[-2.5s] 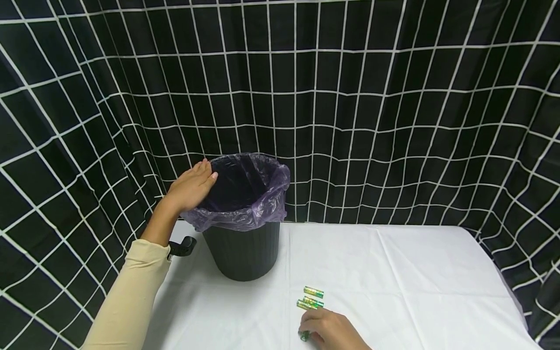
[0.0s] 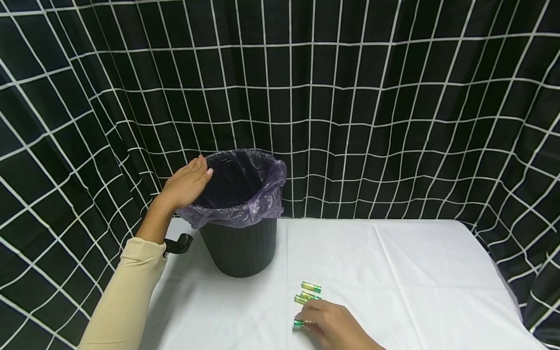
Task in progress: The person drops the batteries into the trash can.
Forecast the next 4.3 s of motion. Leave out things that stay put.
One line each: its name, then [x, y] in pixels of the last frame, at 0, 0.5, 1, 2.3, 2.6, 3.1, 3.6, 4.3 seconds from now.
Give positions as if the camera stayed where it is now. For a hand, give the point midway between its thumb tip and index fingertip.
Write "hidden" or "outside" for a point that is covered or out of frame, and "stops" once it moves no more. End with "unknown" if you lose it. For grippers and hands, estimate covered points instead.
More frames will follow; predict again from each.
green and gold AA battery: [302, 323] [304, 314] [296, 293] [272, 245] [264, 230] [246, 203] [241, 192] [239, 187]
right hand: [312, 311] [315, 301] [307, 284] [285, 239] [277, 224] [264, 200] [259, 189] [256, 185]

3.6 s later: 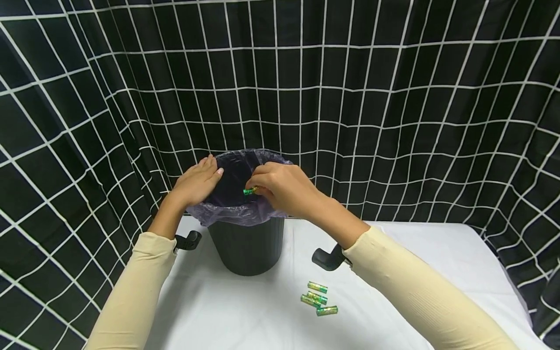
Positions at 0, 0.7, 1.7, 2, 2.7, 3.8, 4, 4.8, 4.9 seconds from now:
right hand: [268, 189] [265, 185] [285, 191] [293, 195] [302, 213] [333, 257] [335, 266] [337, 288] [337, 289]

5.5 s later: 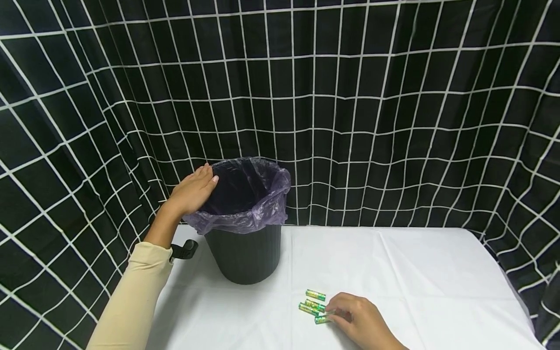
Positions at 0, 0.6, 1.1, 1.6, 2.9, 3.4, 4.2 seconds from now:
green and gold AA battery: [325, 319] [325, 319] [325, 321] [325, 322] [325, 325] [323, 320] [327, 305]

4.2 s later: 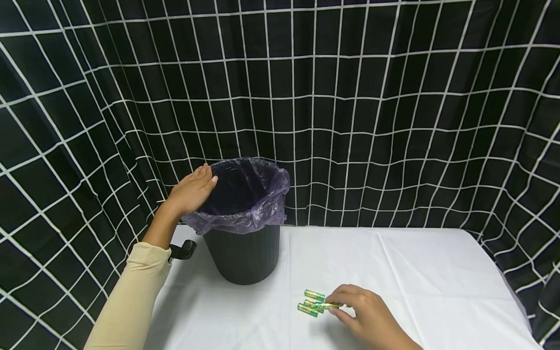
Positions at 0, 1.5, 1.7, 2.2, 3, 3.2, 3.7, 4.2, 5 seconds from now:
green and gold AA battery: [326, 305] [310, 250] [304, 240] [289, 222] [271, 201] [264, 194] [252, 191] [243, 189] hidden
right hand: [335, 294] [322, 244] [317, 236] [304, 219] [289, 200] [281, 194] [270, 190] [261, 188] [267, 192]

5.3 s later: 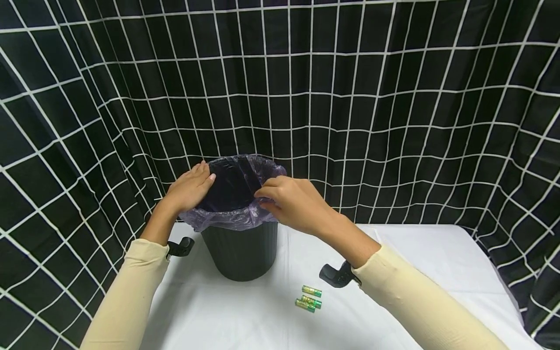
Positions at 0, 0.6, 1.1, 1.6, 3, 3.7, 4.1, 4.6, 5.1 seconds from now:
right hand: [274, 198] [289, 221] [302, 245] [315, 272] [334, 283] [326, 277] stops

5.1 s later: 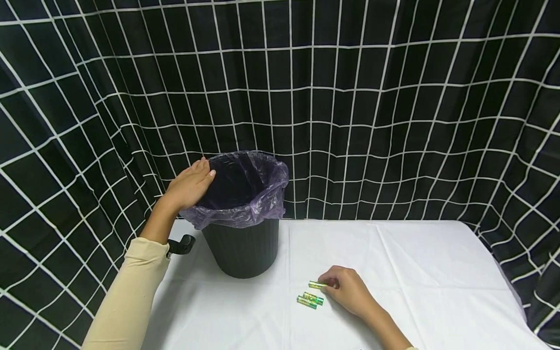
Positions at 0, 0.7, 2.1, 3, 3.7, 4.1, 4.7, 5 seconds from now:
green and gold AA battery: [318, 285] [319, 285] [321, 281] [315, 272] [307, 270] [301, 266] [292, 247] [284, 234]
right hand: [328, 275] [328, 276] [330, 271] [326, 266] [319, 264] [313, 259] [306, 242] [300, 231]

